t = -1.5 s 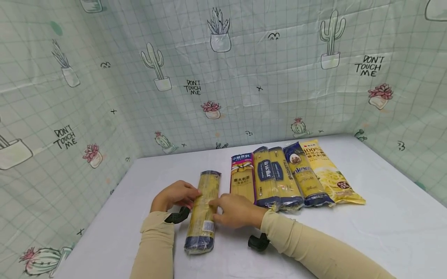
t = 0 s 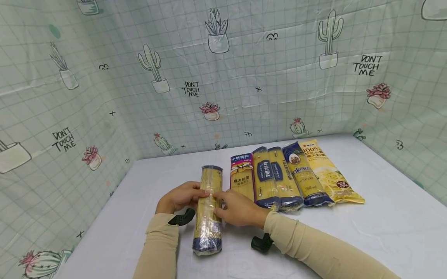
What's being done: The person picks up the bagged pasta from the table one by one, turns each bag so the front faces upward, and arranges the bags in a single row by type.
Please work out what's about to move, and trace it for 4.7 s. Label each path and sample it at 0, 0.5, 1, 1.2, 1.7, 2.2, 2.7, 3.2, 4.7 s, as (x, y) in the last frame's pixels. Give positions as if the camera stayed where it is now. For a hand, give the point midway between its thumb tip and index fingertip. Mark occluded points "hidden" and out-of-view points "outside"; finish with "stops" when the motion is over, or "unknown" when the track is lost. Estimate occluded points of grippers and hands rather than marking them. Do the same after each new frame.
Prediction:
clear spaghetti bag with navy ends and label: (209, 209) (209, 207) (212, 200) (212, 198) (211, 192) (212, 187) (215, 179) (215, 176) (215, 172)
left hand: (213, 193) (212, 190) (215, 182) (214, 182) (212, 176) (211, 169) (206, 163) (208, 163) (210, 155)
right hand: (215, 201) (215, 198) (216, 191) (216, 193) (213, 194) (216, 193) (217, 185) (218, 182) (217, 179)

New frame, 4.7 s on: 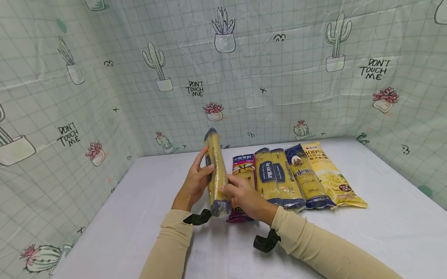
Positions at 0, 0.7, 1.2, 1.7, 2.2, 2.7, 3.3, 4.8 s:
clear spaghetti bag with navy ends and label: (217, 172) (217, 173) (218, 176) (221, 173) (221, 173) (225, 172) (224, 177) (223, 179)
left hand: (213, 155) (215, 154) (216, 156) (210, 157) (212, 159) (219, 164) (220, 171) (221, 174)

